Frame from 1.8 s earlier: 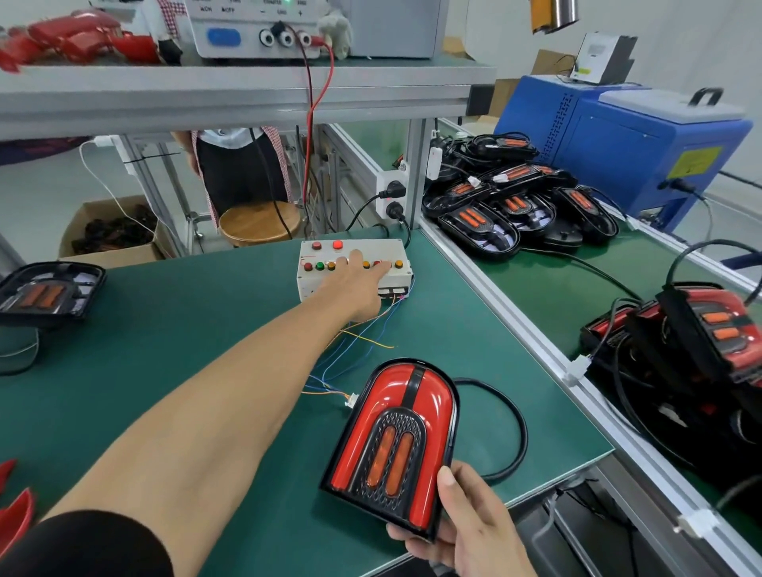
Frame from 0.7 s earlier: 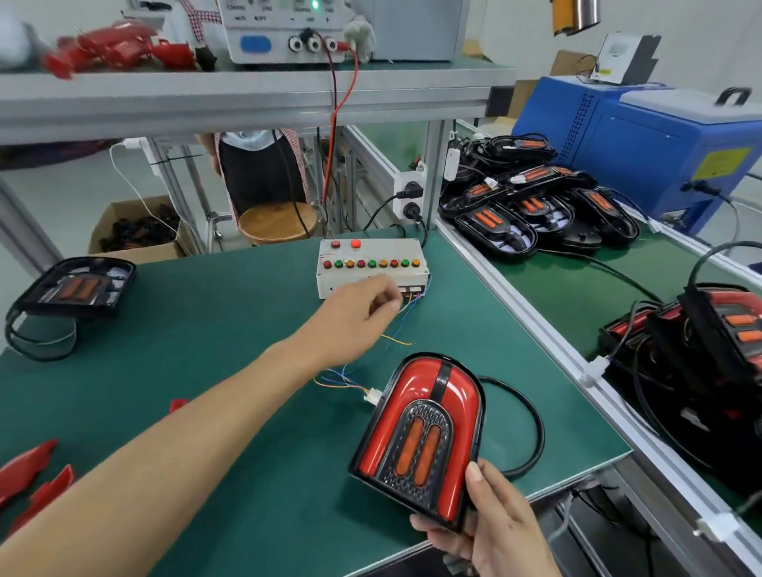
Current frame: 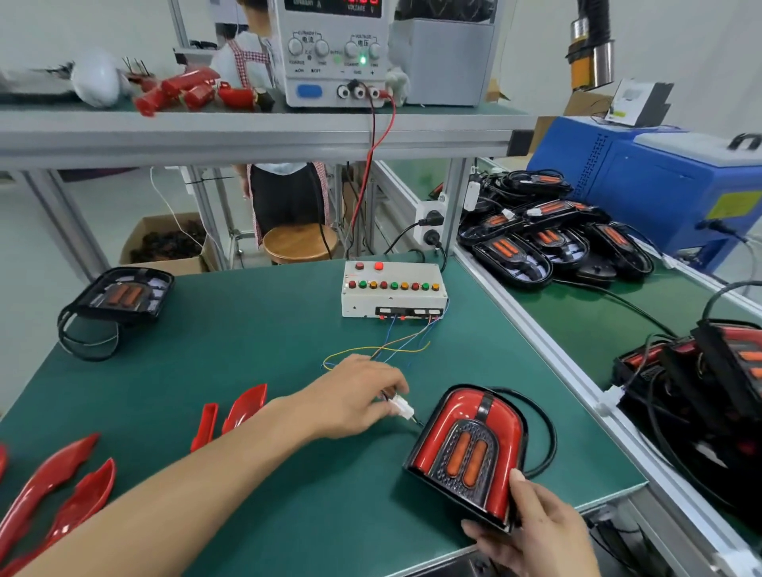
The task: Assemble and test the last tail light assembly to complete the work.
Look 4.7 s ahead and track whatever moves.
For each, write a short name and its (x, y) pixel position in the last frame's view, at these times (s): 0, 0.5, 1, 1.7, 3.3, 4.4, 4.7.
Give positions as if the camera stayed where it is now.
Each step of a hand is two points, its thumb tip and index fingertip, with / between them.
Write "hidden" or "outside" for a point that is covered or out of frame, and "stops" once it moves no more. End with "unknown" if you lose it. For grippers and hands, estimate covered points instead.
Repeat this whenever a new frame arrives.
red and black tail light assembly: (469, 454) (476, 472) (476, 472) (476, 472) (687, 525) outside outside
white test connector with coloured wires: (398, 404) (399, 395) (391, 400) (376, 403) stops
left hand: (402, 405)/(404, 392) (405, 395)/(404, 389) (392, 398)/(385, 389) (362, 411)/(379, 385) (652, 569)/(703, 565) outside (728, 446)/outside
right hand: (505, 472)/(488, 489) (397, 405)/(413, 392) (397, 408)/(420, 411) (387, 420)/(400, 412) outside outside outside

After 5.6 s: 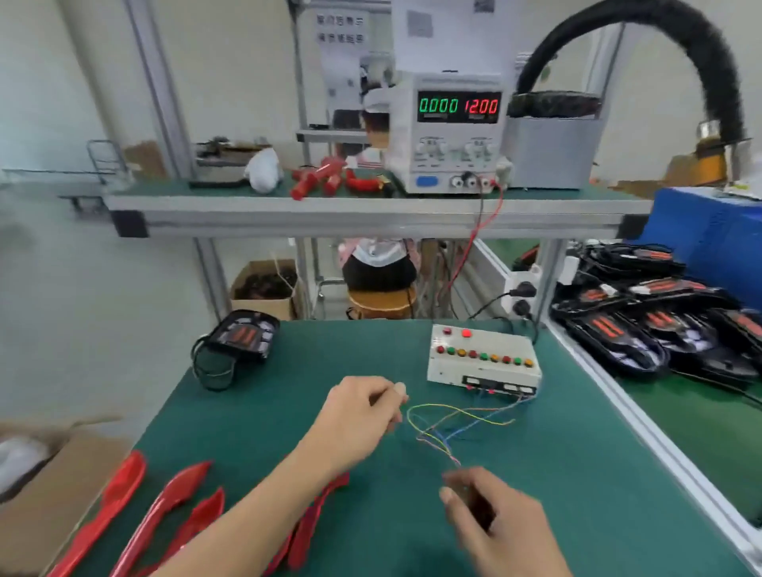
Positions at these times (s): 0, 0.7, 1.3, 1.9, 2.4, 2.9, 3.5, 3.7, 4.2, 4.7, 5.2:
black tail light housing with orange strips and cable: (244, 334) (244, 334) (264, 353) (303, 312) (398, 490) (376, 504) (378, 506) (379, 513) (374, 514) (364, 524) (375, 519)
curved red lens cover: (310, 521) (310, 521) (310, 521) (351, 476) (503, 515) (403, 451) (392, 459) (390, 463) (384, 454) (373, 467) (395, 478)

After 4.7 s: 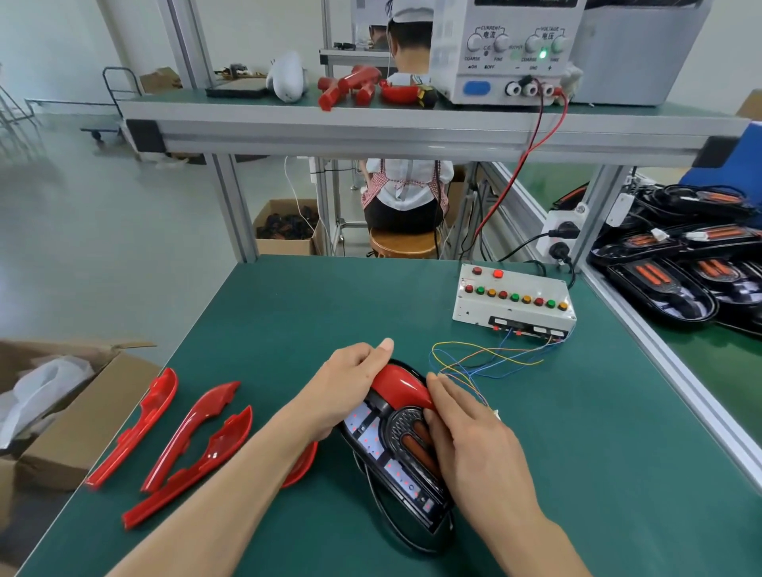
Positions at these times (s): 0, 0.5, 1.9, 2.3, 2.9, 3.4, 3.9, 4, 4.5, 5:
black tail light housing with orange strips and cable: (399, 445) (411, 442) (408, 442) (407, 442) (419, 446) (422, 455) (434, 442) (432, 444) (440, 453) (436, 465)
curved red lens cover: (411, 393) (435, 405) (417, 400) (415, 401) (410, 391) (419, 404) (431, 393) (431, 397) (452, 408) (469, 449)
curved red lens cover: (193, 470) (193, 470) (193, 470) (193, 470) (193, 470) (193, 470) (193, 470) (193, 470) (193, 470) (221, 441)
left hand: (389, 337)/(366, 375) (407, 367)/(390, 368) (397, 366)/(390, 382) (396, 367)/(389, 381) (388, 345)/(408, 374) (400, 378)/(413, 388) (415, 353)/(420, 371) (425, 360)/(423, 374) (412, 363)/(416, 361) (250, 436)/(222, 427)
right hand: (428, 418)/(429, 381) (451, 434)/(465, 392) (468, 429)/(463, 409) (468, 429)/(460, 412) (411, 366)/(414, 380) (406, 363)/(427, 401) (421, 350)/(433, 386) (425, 351)/(430, 388) (436, 383)/(433, 400) (435, 402)/(435, 434)

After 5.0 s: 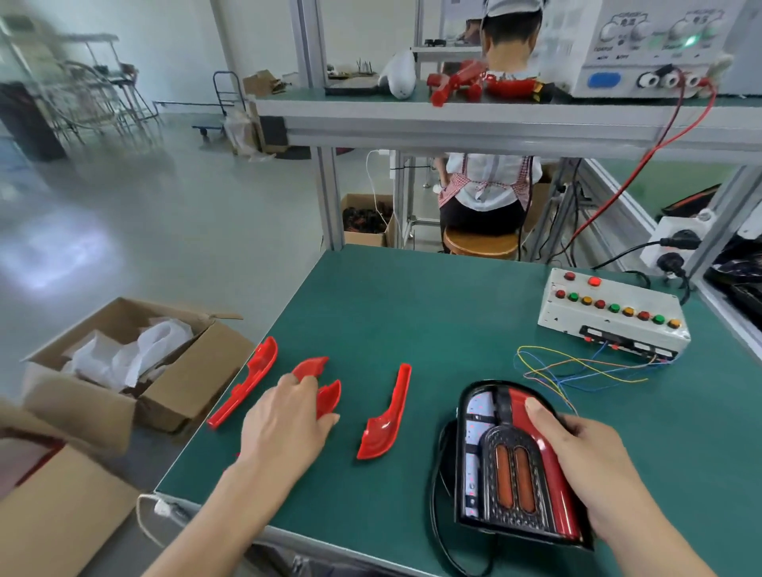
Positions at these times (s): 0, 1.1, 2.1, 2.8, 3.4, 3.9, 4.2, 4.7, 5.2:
black tail light housing with orange strips and cable: (518, 466) (512, 470) (513, 459) (524, 463) (502, 427) (480, 406) (491, 398) (501, 399) (511, 406)
curved red lens cover: (550, 458) hidden (545, 428) (557, 442) (522, 396) (485, 371) (497, 363) (508, 364) (520, 371)
curved red lens cover: (321, 404) (503, 421) (500, 446) (501, 458) (483, 447) (475, 437) (485, 429) (496, 432) (502, 436)
left hand: (339, 407)/(315, 394) (479, 370)/(475, 364) (500, 388)/(474, 400) (519, 399)/(493, 410) (462, 394)/(460, 377) (427, 393)/(436, 379) (438, 386)/(452, 376) (447, 386)/(460, 374) (474, 394)/(463, 379)
right hand: (523, 403)/(519, 435) (523, 427)/(521, 441) (477, 458)/(515, 478) (482, 492)/(518, 509) (515, 478)/(537, 506) (544, 437)/(527, 444) (557, 443)/(535, 448) (556, 435)/(539, 434) (569, 449)/(539, 450)

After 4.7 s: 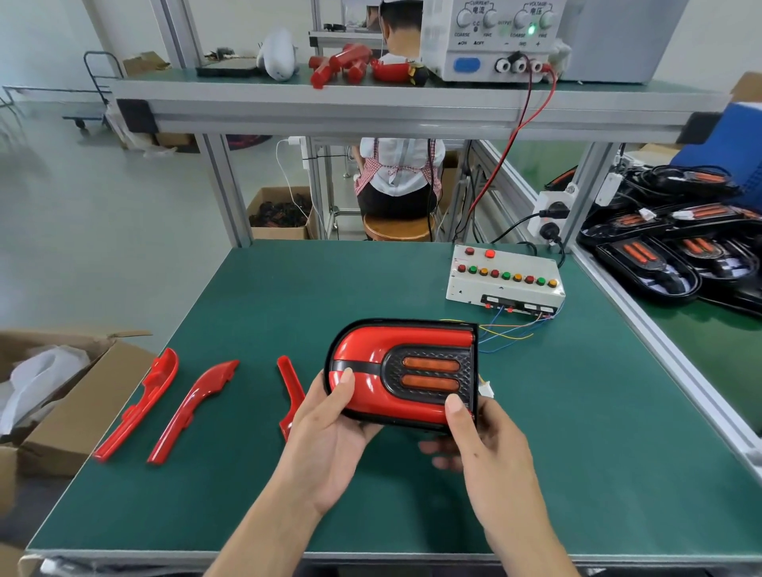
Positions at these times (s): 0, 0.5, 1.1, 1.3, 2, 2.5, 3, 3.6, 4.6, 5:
black tail light housing with orange strips and cable: (404, 372) (414, 377) (416, 383) (414, 384) (423, 422) (434, 419) (434, 398) (440, 414) (574, 483) (591, 465)
curved red lens cover: (407, 338) (418, 343) (424, 348) (422, 349) (451, 383) (477, 412) (465, 397) (476, 414) (621, 490) (638, 473)
curved red lens cover: (391, 403) (399, 406) (401, 410) (400, 412) (408, 451) (407, 446) (393, 391) (404, 403) (537, 459) (549, 448)
left hand: (353, 368)/(368, 356) (377, 371)/(371, 359) (401, 391)/(371, 355) (401, 395)/(371, 357) (411, 428)/(389, 366) (415, 419)/(400, 355) (410, 412)/(406, 391) (412, 421)/(419, 410) (459, 387)/(453, 397) (499, 400)/(481, 404)
right hand: (450, 396)/(439, 398) (464, 407)/(444, 413) (462, 414)/(442, 417) (459, 420)/(442, 421) (362, 377)/(381, 342) (367, 380)/(374, 362) (398, 321)/(408, 331) (417, 346)/(425, 339) (576, 407)/(570, 431) (555, 383)/(568, 406)

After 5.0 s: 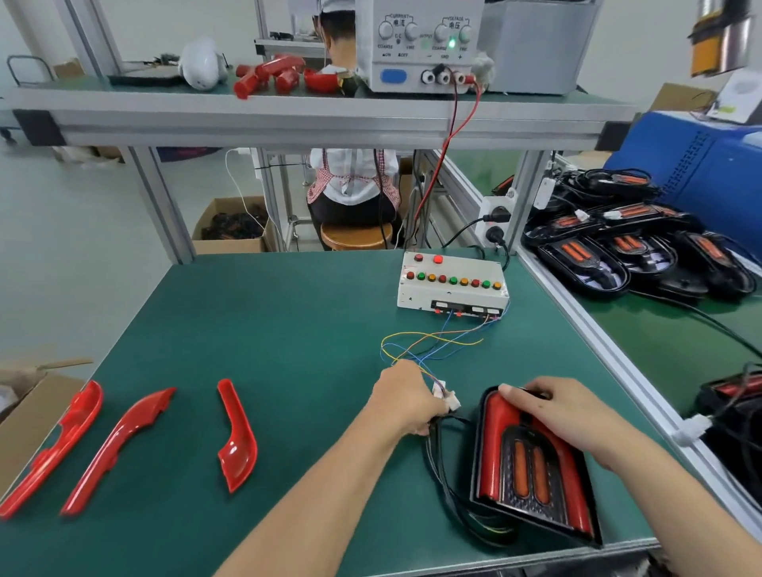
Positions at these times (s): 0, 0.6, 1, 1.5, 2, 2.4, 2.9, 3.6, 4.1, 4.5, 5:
black tail light housing with orange strips and cable: (533, 464) (540, 466) (540, 466) (540, 466) (540, 466) (540, 466) (540, 466) (540, 466) (540, 466) (546, 449) (542, 405)
curved red lens cover: (571, 470) hidden hidden hidden (561, 415) (561, 415) (561, 415) (561, 415) (561, 415) (573, 439) (582, 399)
curved red lens cover: (492, 452) (522, 466) (522, 466) (522, 466) hidden hidden hidden hidden hidden (515, 431) (508, 386)
white test connector with coloured wires: (439, 389) (416, 384) (452, 399) (450, 354) (444, 353) (440, 360) (437, 365) (431, 371) (431, 377) (422, 391) (418, 360)
left hand: (447, 406)/(430, 412) (436, 400)/(413, 385) (433, 379)/(436, 351) (445, 347)/(451, 345) (434, 344)/(445, 347) (441, 362)/(446, 352) (430, 363)/(433, 357) (425, 368)/(420, 361) (428, 372)/(423, 367) (424, 380)/(419, 379) (415, 304)/(421, 288)
right hand: (498, 385)/(512, 407) (428, 385)/(430, 393) (451, 362)/(457, 382) (463, 365)/(457, 366) (456, 364)/(453, 369) (449, 365)/(448, 368) (449, 372)/(450, 379) (440, 374)/(447, 388) (433, 371)/(442, 383) (560, 447)/(587, 498) (565, 424)/(549, 426)

